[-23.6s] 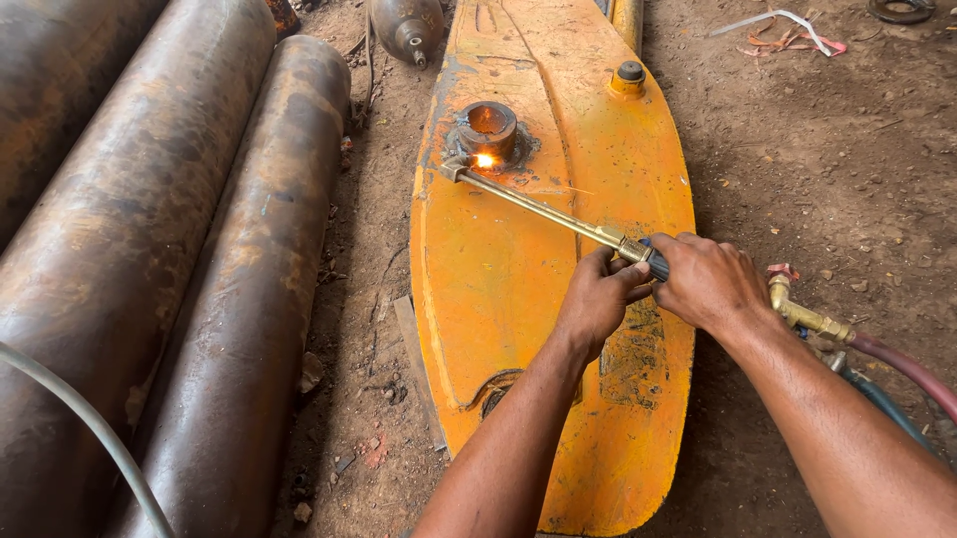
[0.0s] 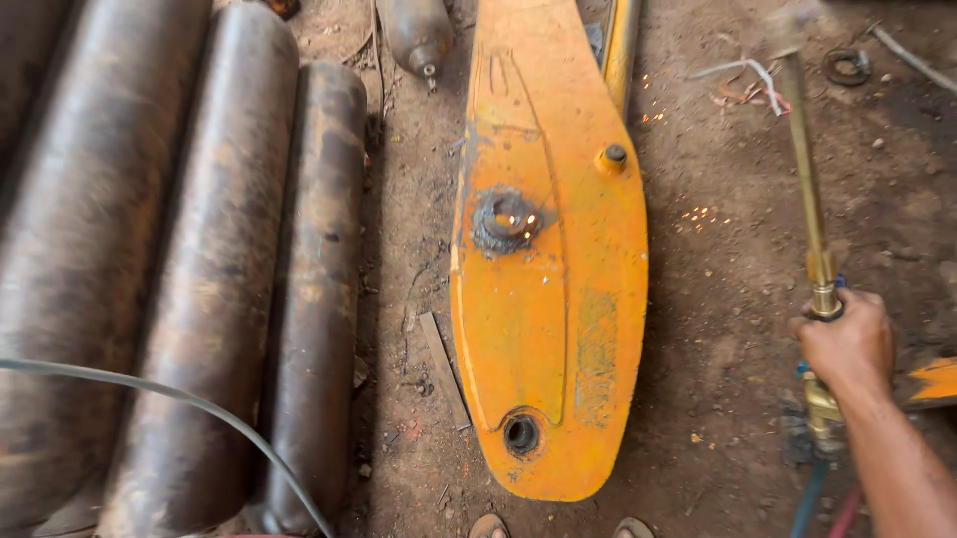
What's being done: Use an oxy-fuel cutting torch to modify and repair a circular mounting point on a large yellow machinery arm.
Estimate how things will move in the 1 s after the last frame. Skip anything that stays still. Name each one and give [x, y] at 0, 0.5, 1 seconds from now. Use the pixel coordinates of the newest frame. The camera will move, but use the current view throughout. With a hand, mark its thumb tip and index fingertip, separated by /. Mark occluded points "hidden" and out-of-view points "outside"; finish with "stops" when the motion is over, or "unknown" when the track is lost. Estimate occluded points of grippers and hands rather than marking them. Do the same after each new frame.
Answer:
brass oxy-fuel cutting torch with hoses: [821, 269] outside outside
right hand: [796, 320]/[815, 310] [915, 322]/[952, 314] [772, 533]/[757, 525]

